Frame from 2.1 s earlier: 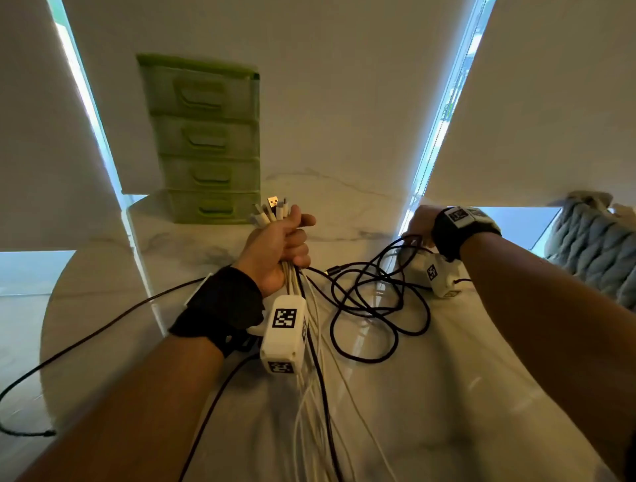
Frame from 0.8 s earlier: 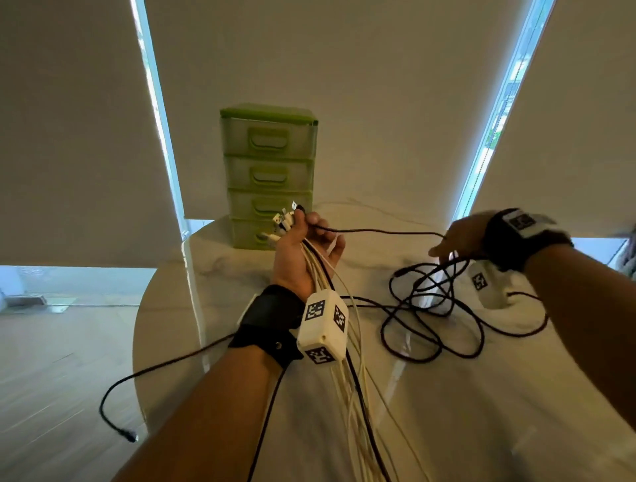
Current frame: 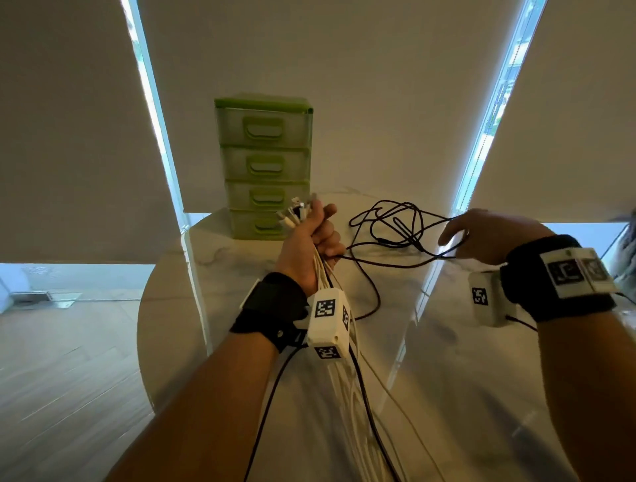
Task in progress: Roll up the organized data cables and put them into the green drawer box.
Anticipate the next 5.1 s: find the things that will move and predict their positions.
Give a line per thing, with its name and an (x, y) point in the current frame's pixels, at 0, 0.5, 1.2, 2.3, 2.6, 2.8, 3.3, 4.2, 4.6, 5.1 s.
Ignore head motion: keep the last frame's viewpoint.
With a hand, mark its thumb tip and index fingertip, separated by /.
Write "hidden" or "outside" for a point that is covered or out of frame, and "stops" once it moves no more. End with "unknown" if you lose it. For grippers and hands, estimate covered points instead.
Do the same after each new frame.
bundle of white and black data cables: (323, 273) (340, 292) (295, 249) (311, 265) (305, 264) (319, 268) (318, 294) (307, 267) (334, 300) (335, 413)
black data cable: (383, 260) (362, 291) (355, 232) (354, 281) (366, 254) (345, 268) (448, 139) (348, 192) (461, 158) outside
black data cable: (396, 224) (396, 224) (396, 224) (396, 224) (372, 232) (500, 377) stops
left hand: (317, 201)/(334, 214) (357, 226)/(354, 241) (254, 175)/(277, 171) (328, 189)/(336, 202) (307, 186)/(324, 191) (331, 188)/(335, 205) (356, 238)/(364, 243) (313, 189)/(327, 182) (384, 242)/(393, 232) (354, 246)/(355, 244)
right hand: (455, 246)/(438, 244) (343, 200)/(329, 202) (395, 277)/(391, 271) (357, 270)/(362, 270) (431, 230)/(421, 223) (349, 225)/(340, 209) (391, 140)/(379, 142) (380, 205)/(375, 217) (402, 167)/(390, 183) (432, 265)/(408, 267)

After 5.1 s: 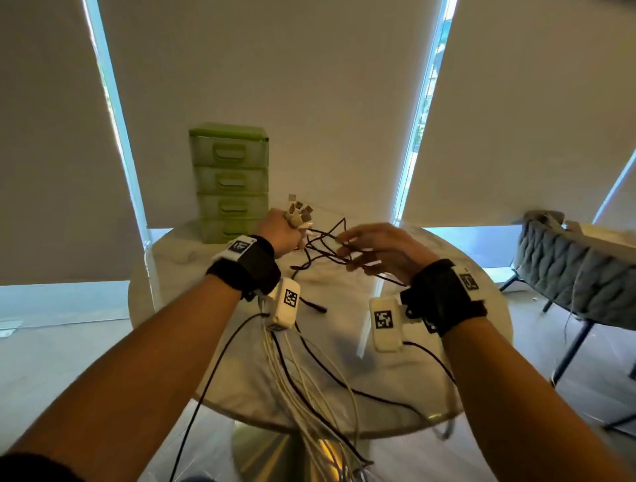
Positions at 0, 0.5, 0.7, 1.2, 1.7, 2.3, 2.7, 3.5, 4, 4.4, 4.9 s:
bundle of white and black data cables: (293, 363) (298, 371) (343, 375) (502, 410) (515, 406) (547, 413) (570, 425) (532, 418) (514, 396) (506, 422) (481, 431)
black data cable: (368, 396) outside outside hidden hidden hidden hidden hidden hidden hidden hidden
left hand: (303, 239)/(303, 236) (311, 212)/(318, 218) (393, 207)/(406, 229) (588, 295)/(581, 344) (631, 308)/(623, 353) (619, 308)/(620, 352) outside (602, 297)/(605, 344) (567, 293)/(569, 344) (551, 318)/(530, 352) (503, 340)/(514, 355)
right hand: (349, 242)/(335, 245) (380, 238)/(373, 246) (399, 295)/(408, 296) (468, 420)/(456, 412) outside/(458, 444) (470, 432)/(486, 449) (477, 436)/(486, 453) (489, 465)/(507, 480) (526, 454)/(520, 449) (533, 383)/(518, 380) (469, 302)/(459, 311)

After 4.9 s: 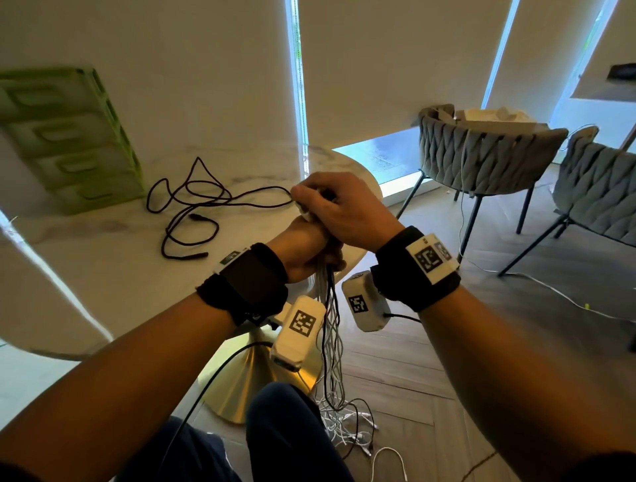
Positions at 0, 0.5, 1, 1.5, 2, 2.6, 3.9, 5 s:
bundle of white and black data cables: (328, 293) (312, 289) (228, 232) (182, 238) (196, 308) (189, 307) (182, 296) (183, 274)
black data cable: (202, 202) (202, 202) (202, 202) (202, 202) (202, 202) (217, 208) (226, 247) (231, 244)
left hand: (341, 216)/(349, 225) (307, 201)/(319, 214) (201, 160)/(228, 155) (150, 174)/(193, 196) (112, 201)/(141, 207) (121, 196)/(152, 210) (164, 211)/(159, 209) (114, 154)/(137, 180)
right hand: (293, 187)/(290, 200) (261, 179)/(265, 186) (228, 237)/(227, 260) (184, 247)/(195, 270) (203, 251)/(208, 242) (223, 191)/(224, 203) (153, 189)/(136, 178) (142, 210)/(144, 183)

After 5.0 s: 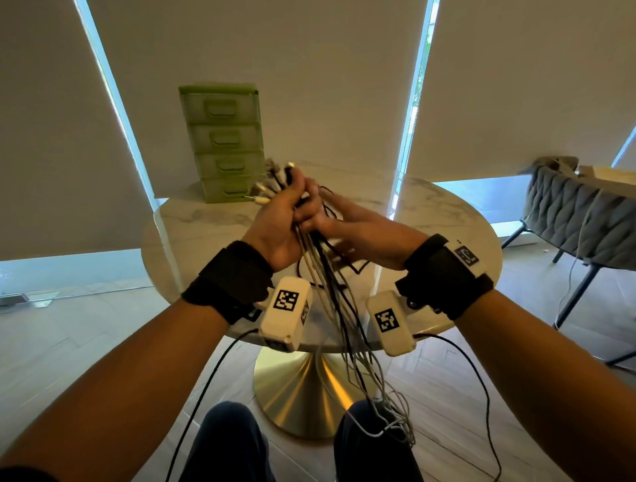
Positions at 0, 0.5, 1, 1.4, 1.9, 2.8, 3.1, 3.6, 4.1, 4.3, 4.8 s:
bundle of white and black data cables: (328, 283) (320, 291) (351, 370) (441, 375) (502, 338) (496, 361) (494, 358) (502, 326) (508, 305) (505, 301) (476, 272)
black data cable: (343, 260) (346, 231) (427, 274) (543, 295) (557, 410) hidden hidden hidden hidden hidden hidden
left hand: (299, 168)/(316, 194) (302, 175)/(317, 180) (399, 280)/(392, 269) (522, 284)/(510, 287) (567, 249)/(568, 268) (533, 263)/(532, 288) (512, 263)/(519, 279) (501, 190)/(513, 215) (491, 196)/(489, 222) (483, 188)/(481, 215) (452, 174)/(450, 191)
right hand: (312, 219)/(307, 195) (379, 241)/(392, 242) (433, 309)/(430, 304) (499, 285)/(492, 292) (551, 347)/(542, 347) (565, 255)/(551, 238) (506, 229)/(494, 256) (484, 269)/(474, 265) (473, 316)/(493, 336) (490, 324)/(508, 346) (514, 291)/(525, 331)

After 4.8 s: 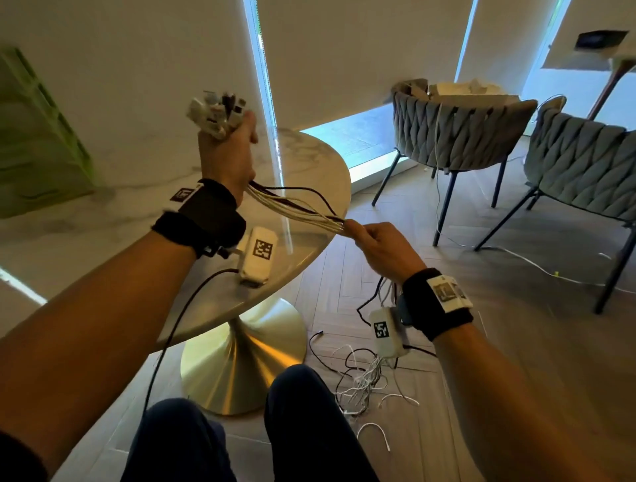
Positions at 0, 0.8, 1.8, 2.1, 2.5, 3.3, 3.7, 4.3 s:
bundle of white and black data cables: (303, 213) (340, 151) (363, 220) (347, 198) (341, 189) (375, 146) (360, 215) (337, 206)
left hand: (250, 115)/(250, 134) (306, 116)/(296, 116) (340, 212)/(334, 201) (306, 156)/(292, 147) (293, 152)/(281, 136) (333, 167)/(319, 158) (326, 151)/(329, 155) (319, 107)/(334, 132)
right hand: (344, 220)/(359, 254) (339, 234)/(353, 248) (352, 170)/(340, 212) (330, 251)/(346, 269) (344, 246)/(356, 265) (400, 174)/(419, 196) (430, 225)/(427, 213) (316, 214)/(340, 190)

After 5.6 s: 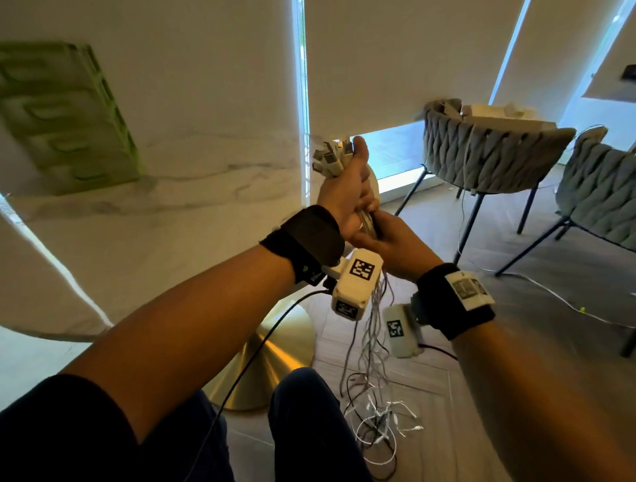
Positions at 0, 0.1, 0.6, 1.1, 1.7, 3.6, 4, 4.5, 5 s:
bundle of white and black data cables: (368, 224) (366, 223) (391, 242) (348, 212) (186, 137) (157, 167) (159, 168) (168, 175) (172, 173)
left hand: (362, 139)/(356, 179) (362, 139)/(355, 178) (357, 214)/(362, 195) (272, 148)/(273, 173) (148, 119)/(145, 120) (133, 148)/(126, 146) (126, 141)/(131, 139) (125, 142)/(127, 140) (131, 143)/(133, 137)
right hand: (346, 231)/(348, 223) (347, 224)/(344, 228) (338, 198)/(346, 219) (274, 136)/(278, 151) (132, 84)/(137, 91) (118, 171)/(108, 157) (91, 159)/(93, 152) (102, 168)/(92, 147) (94, 151)/(90, 140)

